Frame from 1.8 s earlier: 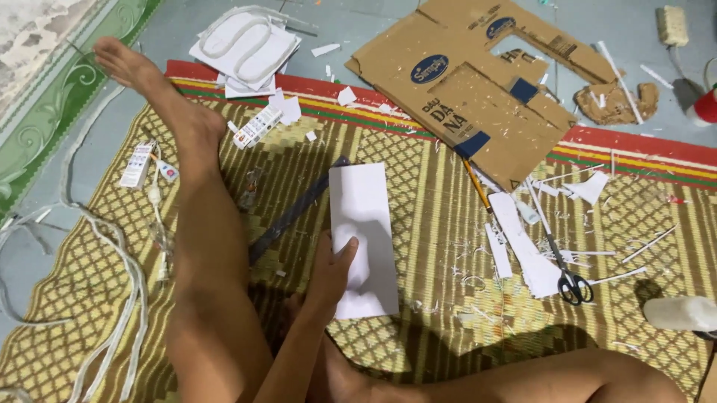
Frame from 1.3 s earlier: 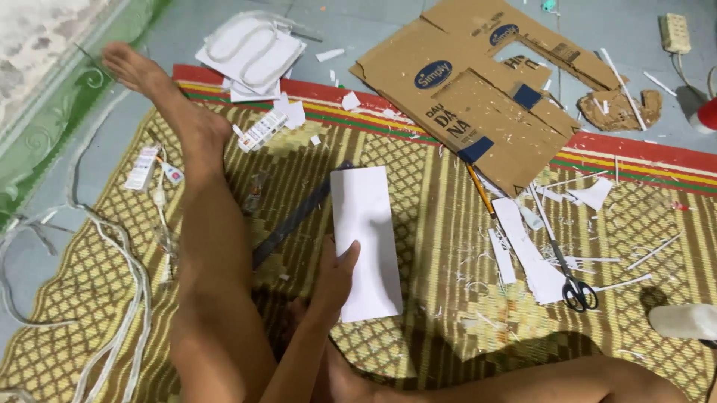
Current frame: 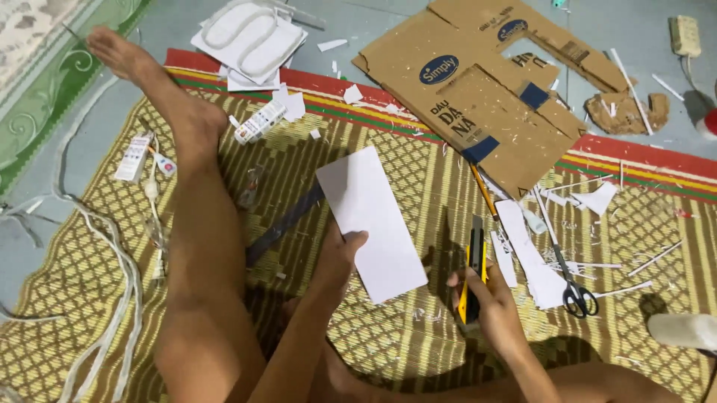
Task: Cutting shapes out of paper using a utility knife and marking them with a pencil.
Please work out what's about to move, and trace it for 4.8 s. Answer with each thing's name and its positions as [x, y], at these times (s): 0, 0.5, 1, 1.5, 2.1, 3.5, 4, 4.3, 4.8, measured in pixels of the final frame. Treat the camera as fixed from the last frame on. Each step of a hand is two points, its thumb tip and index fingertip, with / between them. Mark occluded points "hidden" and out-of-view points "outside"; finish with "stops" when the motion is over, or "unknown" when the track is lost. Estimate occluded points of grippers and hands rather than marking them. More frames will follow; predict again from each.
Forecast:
white rectangular paper sheet: [372, 224] [366, 226] [398, 173] [295, 100] [339, 52] [373, 247] [387, 243] [391, 244] [363, 228]
yellow and black utility knife: [474, 274] [469, 265] [468, 267] [452, 276] outside [437, 241] [436, 241] [455, 236] [479, 240]
left hand: [363, 240]/[357, 217] [359, 207]/[375, 199] [358, 171]/[374, 163] [264, 120]/[272, 78] [302, 51]/[294, 9] [74, 42]/[68, 53] [96, 53]/[92, 60] [103, 61]/[96, 64] [337, 254]/[328, 226]
right hand: [475, 273]/[461, 271] [466, 261]/[448, 262] [465, 263]/[454, 258] [464, 267]/[461, 258] [379, 58]/[399, 46] [453, 258]/[447, 251] [446, 260]/[456, 239] [453, 254]/[466, 241] [474, 221]/[483, 210]

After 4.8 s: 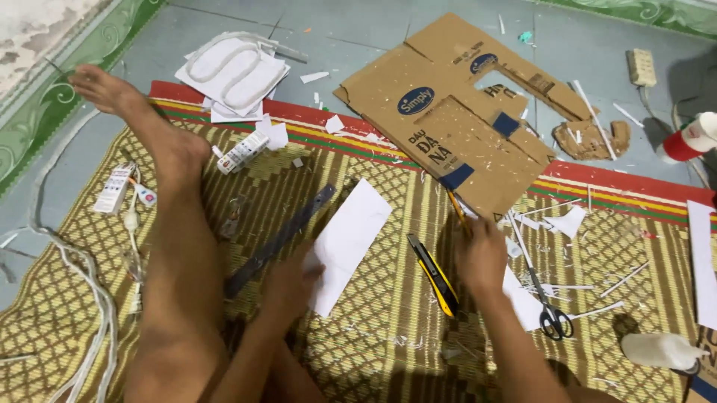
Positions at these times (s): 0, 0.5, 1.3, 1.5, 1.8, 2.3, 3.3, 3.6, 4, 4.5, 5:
white rectangular paper sheet: [348, 244] [347, 250] [378, 256] [382, 267] [387, 276] [389, 280] [388, 271] [388, 269] [386, 265] [386, 264] [382, 258]
orange pencil: [459, 213] [425, 269] [443, 270] [447, 277] [438, 278] [399, 274] [417, 308] [417, 295] [433, 291] [430, 292] [402, 308]
left hand: [324, 274]/[314, 246] [313, 277]/[304, 248] [382, 323]/[362, 292] [360, 288]/[351, 263] [373, 284]/[347, 234] [371, 297]/[352, 233] [364, 294]/[351, 227] [366, 299]/[351, 226] [367, 295]/[351, 224] [364, 296]/[349, 225] [358, 266]/[354, 220]
right hand: [457, 237]/[466, 226] [423, 284]/[419, 286] [454, 259]/[451, 237] [443, 266]/[436, 269] [438, 273]/[431, 258] [394, 271]/[395, 257] [406, 298]/[400, 303] [409, 282]/[401, 297] [425, 278]/[410, 290] [420, 274]/[405, 285] [394, 303]/[387, 306]

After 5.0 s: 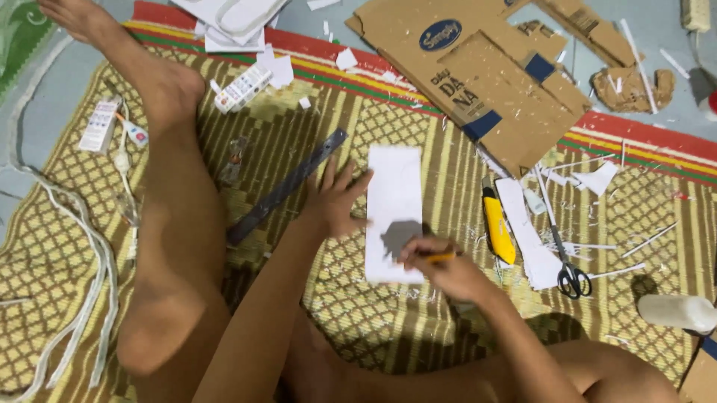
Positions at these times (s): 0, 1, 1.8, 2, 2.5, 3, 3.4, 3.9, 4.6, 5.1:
white rectangular paper sheet: [394, 213] [418, 213] [384, 192] [395, 197] [416, 211] [415, 214] [416, 214] [415, 213] [409, 219] [416, 213]
orange pencil: [429, 259] [446, 239] [538, 256] [486, 236] [391, 236] [375, 235] [374, 234] [374, 230] [471, 240] [376, 232]
left hand: [374, 217]/[371, 168] [375, 251]/[361, 197] [340, 256]/[356, 245] [346, 268]/[368, 253] [366, 249]/[347, 200] [362, 247]/[334, 190] [362, 246]/[336, 190] [364, 244]/[341, 198] [352, 270]/[357, 237] [363, 245]/[349, 203]
right hand: [411, 255]/[403, 258] [429, 228]/[428, 228] [538, 234]/[529, 226] [480, 226]/[477, 216] [385, 239]/[385, 228] [365, 237]/[364, 230] [363, 235]/[362, 229] [368, 232]/[367, 226] [462, 228]/[457, 228] [371, 231]/[371, 224]

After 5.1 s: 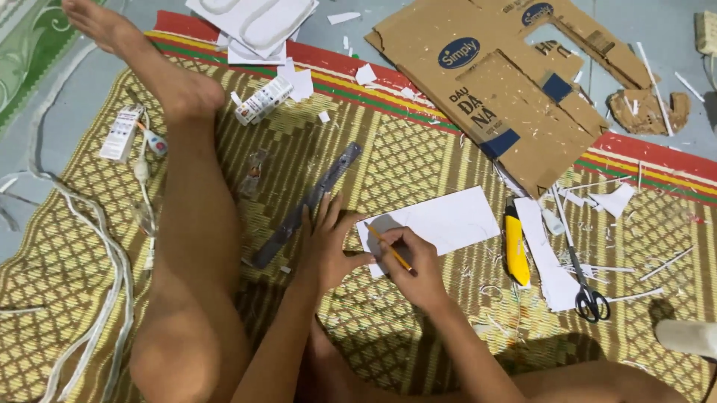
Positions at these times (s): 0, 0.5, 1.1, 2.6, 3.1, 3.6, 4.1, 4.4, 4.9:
orange pencil: [390, 249] [389, 249] [391, 247] [414, 239] [394, 247] [392, 246] [415, 240] [403, 243] [414, 239]
right hand: [385, 248]/[385, 241] [382, 250]/[379, 244] [384, 249]/[380, 244] [405, 239]/[400, 234] [384, 248]/[381, 243] [389, 246]/[385, 240] [407, 237]/[404, 233] [398, 240]/[395, 236] [409, 236]/[406, 233]

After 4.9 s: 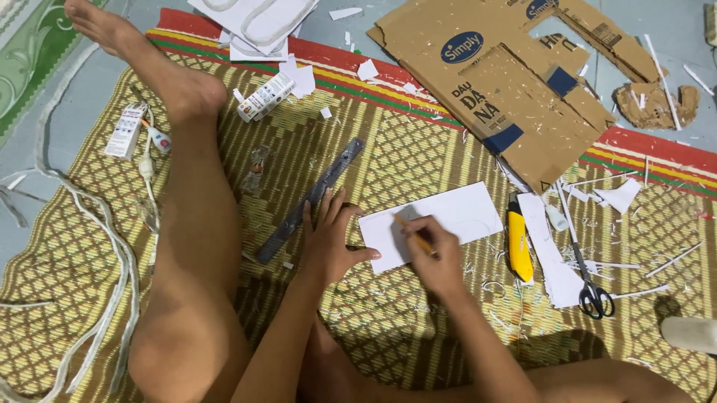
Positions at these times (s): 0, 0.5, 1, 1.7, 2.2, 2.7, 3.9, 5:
white rectangular paper sheet: [431, 226] [430, 227] [429, 227] [430, 227] [429, 228] [428, 229] [418, 240] [430, 241]
orange pencil: [417, 236] [447, 226] [476, 217] [488, 213] [507, 209] [492, 214] [449, 244] [470, 252]
left hand: [381, 257]/[360, 216] [381, 257]/[360, 215] [380, 258]/[360, 213] [381, 258]/[359, 214] [381, 260]/[358, 215] [381, 261]/[358, 216] [379, 239]/[369, 198] [376, 271]/[369, 206]
right hand: [412, 234]/[408, 230] [440, 225]/[436, 221] [468, 214]/[463, 212] [483, 209]/[481, 208] [499, 206]/[494, 204] [491, 210]/[487, 208] [445, 255]/[443, 251] [456, 267]/[457, 255]

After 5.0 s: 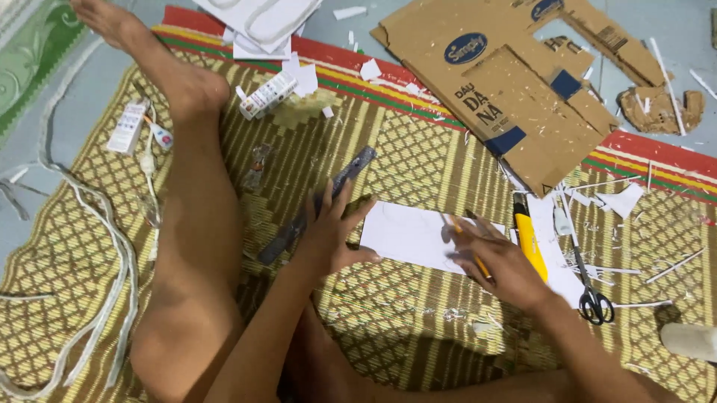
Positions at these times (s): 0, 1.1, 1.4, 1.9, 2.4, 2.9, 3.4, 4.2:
white rectangular paper sheet: [432, 238] [429, 239] [426, 243] [418, 248] stops
orange pencil: [472, 250] [402, 223] [407, 202] [410, 205] [406, 204] [407, 201] stops
left hand: [379, 267]/[373, 203] [360, 232]/[371, 208] [360, 205]/[379, 188] [369, 190]/[379, 168] [369, 193]/[372, 168] [369, 193]/[373, 169] unknown
right hand: [458, 265]/[459, 253] [395, 207]/[397, 229] [405, 176]/[392, 197] [398, 194]/[396, 199] [396, 198]/[394, 206] [396, 194]/[394, 203] stops

